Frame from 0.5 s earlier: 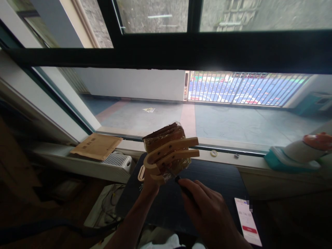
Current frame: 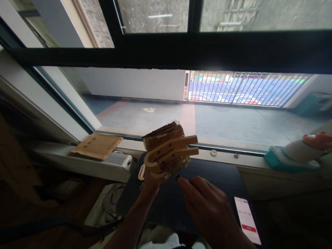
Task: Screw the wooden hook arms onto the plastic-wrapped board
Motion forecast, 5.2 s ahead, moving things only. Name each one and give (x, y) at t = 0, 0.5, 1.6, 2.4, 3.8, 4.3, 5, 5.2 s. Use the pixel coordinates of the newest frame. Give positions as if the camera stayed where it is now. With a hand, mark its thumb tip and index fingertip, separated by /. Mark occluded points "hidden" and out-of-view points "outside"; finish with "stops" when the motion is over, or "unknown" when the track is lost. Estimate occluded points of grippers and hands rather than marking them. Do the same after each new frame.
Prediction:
plastic-wrapped board with wooden hook arms: (167, 150) (167, 150) (168, 150) (169, 150) (217, 163) (225, 166) (214, 159) (215, 160)
black-handled screwdriver: (178, 178) (184, 183) (184, 181) (183, 181) (232, 204) (247, 211) (231, 197) (230, 198)
right hand: (189, 193)/(178, 182) (189, 191)/(181, 178) (189, 188)/(182, 178) (187, 188)/(180, 176) (236, 219)/(232, 200) (249, 220)/(245, 206) (239, 212)/(234, 195) (239, 214)/(232, 196)

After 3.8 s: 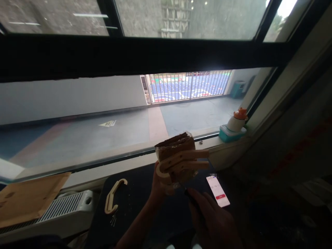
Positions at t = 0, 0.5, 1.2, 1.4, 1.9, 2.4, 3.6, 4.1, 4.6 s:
plastic-wrapped board with wooden hook arms: (177, 161) (186, 160) (176, 158) (176, 158) (174, 160) (174, 159) (173, 156) stops
black-handled screwdriver: (189, 196) (202, 195) (188, 189) (187, 190) (187, 193) (187, 192) (184, 185) (186, 187) (186, 187)
left hand: (176, 174)/(166, 161) (185, 171)/(176, 159) (175, 172)/(166, 158) (175, 172)/(166, 159) (173, 173)/(165, 161) (172, 172)/(164, 162) (172, 170)/(164, 159) stops
right hand: (195, 207)/(189, 191) (204, 202)/(199, 191) (196, 199)/(190, 186) (195, 201)/(188, 188) (192, 202)/(185, 189) (190, 201)/(185, 185) (189, 194)/(182, 182) (190, 196)/(186, 183) (190, 196)/(185, 181)

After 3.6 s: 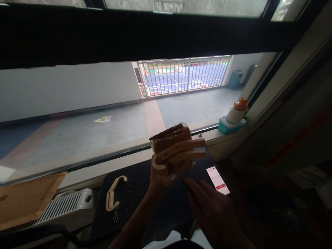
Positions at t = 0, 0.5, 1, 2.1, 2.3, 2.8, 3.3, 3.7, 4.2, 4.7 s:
black-handled screwdriver: (186, 184) (190, 186) (189, 186) (188, 181) (183, 178) (186, 182) (190, 186) (182, 179) (186, 184) (191, 189)

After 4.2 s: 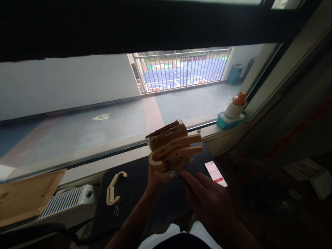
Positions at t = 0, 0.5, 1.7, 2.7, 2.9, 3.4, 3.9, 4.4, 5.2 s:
plastic-wrapped board with wooden hook arms: (169, 148) (169, 148) hidden hidden (152, 132) (151, 135) (151, 137) (151, 138) (148, 140)
black-handled screwdriver: (182, 178) (187, 182) (179, 166) (168, 159) (167, 163) (168, 164) (168, 164) (158, 162) (168, 167)
right hand: (188, 187)/(180, 173) (188, 188)/(182, 172) (188, 176)/(177, 165) (173, 167)/(162, 155) (173, 170)/(162, 158) (170, 170)/(161, 159) (170, 168)/(161, 158) (168, 170)/(156, 163) (167, 169)/(160, 160)

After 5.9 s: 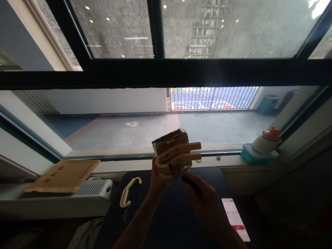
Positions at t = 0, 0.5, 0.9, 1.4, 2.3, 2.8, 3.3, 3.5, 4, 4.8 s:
black-handled screwdriver: (188, 182) (180, 181) (186, 184) (188, 184) (186, 187) (186, 187) (183, 181) (186, 186) (183, 182) (186, 190)
left hand: (173, 168)/(163, 156) (174, 167)/(164, 157) (174, 168)/(163, 157) (174, 170)/(163, 158) (174, 171)/(164, 160) (174, 172)/(164, 162) (174, 173)/(164, 161) stops
right hand: (189, 186)/(183, 176) (188, 191)/(180, 181) (188, 190)/(182, 175) (189, 189)/(182, 177) (189, 191)/(182, 180) (188, 192)/(182, 181) (194, 189)/(183, 181) (190, 190)/(183, 180) (193, 190)/(183, 182) (190, 194)/(182, 183)

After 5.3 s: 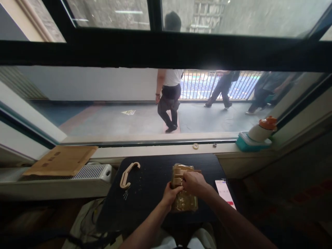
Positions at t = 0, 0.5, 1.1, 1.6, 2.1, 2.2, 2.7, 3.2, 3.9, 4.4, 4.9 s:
plastic-wrapped board with wooden hook arms: (184, 188) (185, 197) stops
left hand: (183, 186)/(177, 182) (181, 196)/(178, 193) (175, 191)/(175, 189) stops
right hand: (184, 180)/(185, 182) (181, 188)/(180, 187) (178, 188)/(178, 188) (181, 187)/(180, 188) unknown

